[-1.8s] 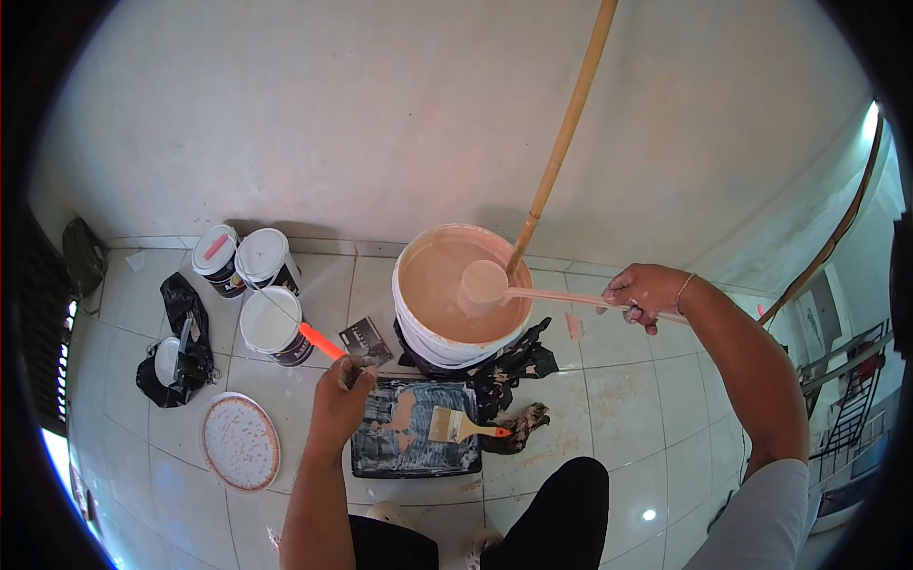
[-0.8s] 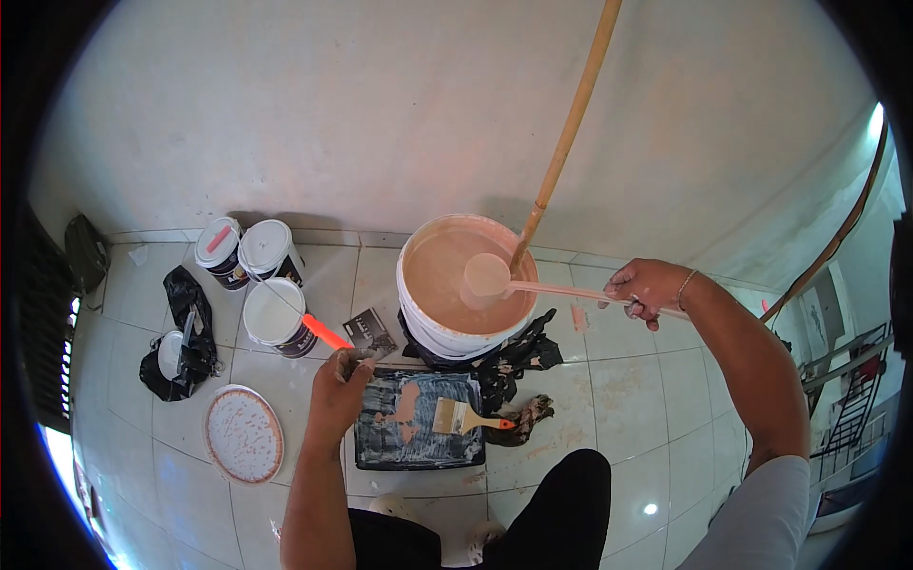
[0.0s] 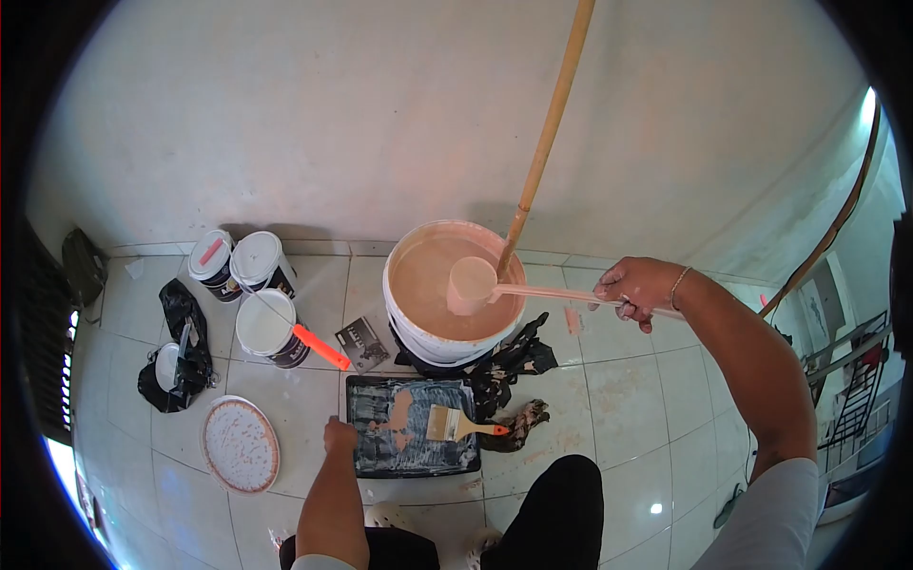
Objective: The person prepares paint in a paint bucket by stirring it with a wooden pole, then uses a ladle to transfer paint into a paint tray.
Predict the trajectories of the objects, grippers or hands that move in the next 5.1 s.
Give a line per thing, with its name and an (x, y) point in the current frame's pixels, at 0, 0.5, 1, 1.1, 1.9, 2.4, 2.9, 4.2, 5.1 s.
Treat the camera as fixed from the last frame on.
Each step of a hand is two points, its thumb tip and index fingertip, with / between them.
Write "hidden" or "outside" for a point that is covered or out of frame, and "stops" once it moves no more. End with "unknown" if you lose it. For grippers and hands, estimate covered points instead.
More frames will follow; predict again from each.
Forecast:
long-handled plastic ladle: (478, 281) (485, 279) (482, 288) (483, 286) (486, 291) (483, 288) (503, 308) (423, 411) (416, 400)
black paint tray: (414, 426) (420, 428) (423, 432) (420, 435) (451, 431) stops
paintbrush with orange-tipped handle: (459, 426) (468, 423) (474, 423) (472, 426) (491, 444) stops
left hand: (346, 426)/(336, 420) (357, 437)/(352, 424) (363, 441)/(353, 427) (359, 443)/(347, 429) (395, 430)/(384, 420) (380, 426)/(379, 414) (361, 421)/(358, 416) (355, 445)/(357, 436) (349, 441)/(350, 428)
right hand: (603, 294)/(601, 305) (611, 302)/(607, 312) (602, 308)/(598, 318) (604, 307)/(600, 317) (609, 311)/(607, 325) (604, 315)/(602, 324) (659, 337)/(655, 353) (507, 433)/(506, 425) (500, 447)/(497, 437)

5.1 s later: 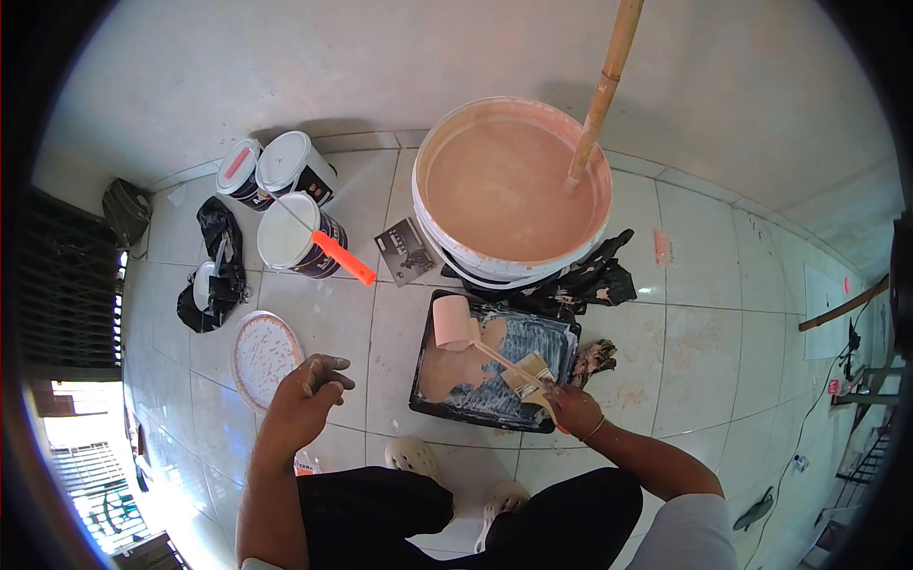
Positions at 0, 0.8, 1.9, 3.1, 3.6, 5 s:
long-handled plastic ladle: (456, 325) (456, 324) (441, 320) (442, 321) (424, 333) (447, 345)
right hand: (547, 399)/(547, 385) (546, 397)/(545, 383) (556, 395)/(553, 380) (559, 401)/(554, 382) (567, 408)/(558, 387) (605, 446)/(595, 435)

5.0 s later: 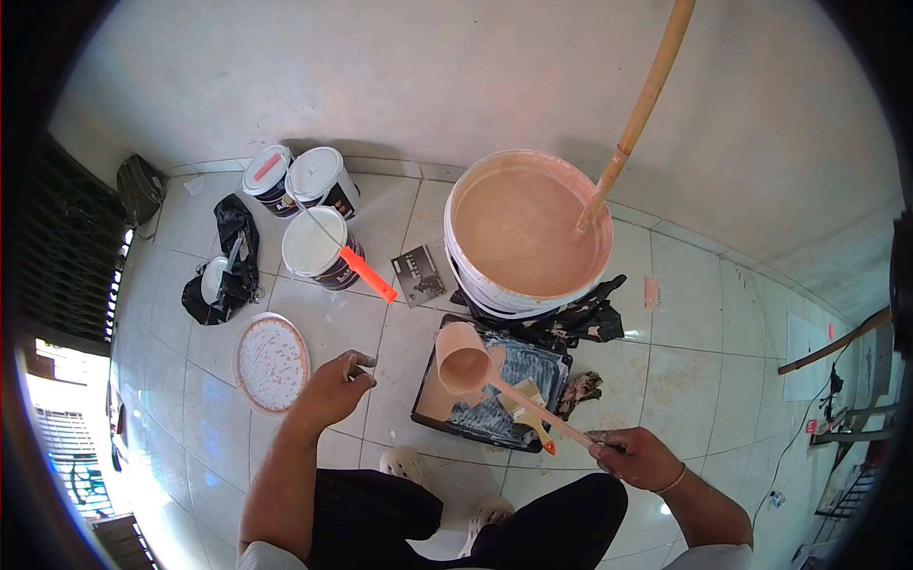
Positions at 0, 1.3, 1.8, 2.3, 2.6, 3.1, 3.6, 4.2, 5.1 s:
long-handled plastic ladle: (466, 361) (524, 191) (554, 114) (536, 182) (533, 185) (533, 186) (522, 194) (499, 191) (502, 197)
right hand: (595, 450)/(586, 443) (624, 343)/(628, 316) (653, 325)/(664, 295) (607, 329)/(607, 304) (601, 327)/(602, 303) (614, 318)/(614, 294) (569, 329)/(573, 305) (452, 309)/(470, 293) (490, 348)/(506, 318)

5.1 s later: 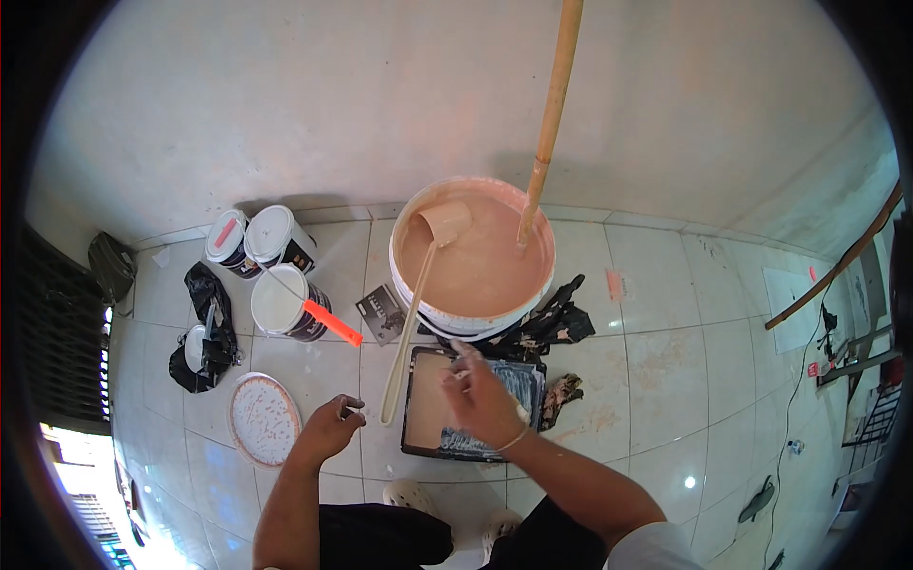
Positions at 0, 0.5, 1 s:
left hand: (362, 419)/(358, 409) (441, 475)/(440, 480) (479, 460)/(474, 459)
right hand: (444, 376)/(457, 344) (536, 442)/(543, 434) (528, 445)/(536, 433)

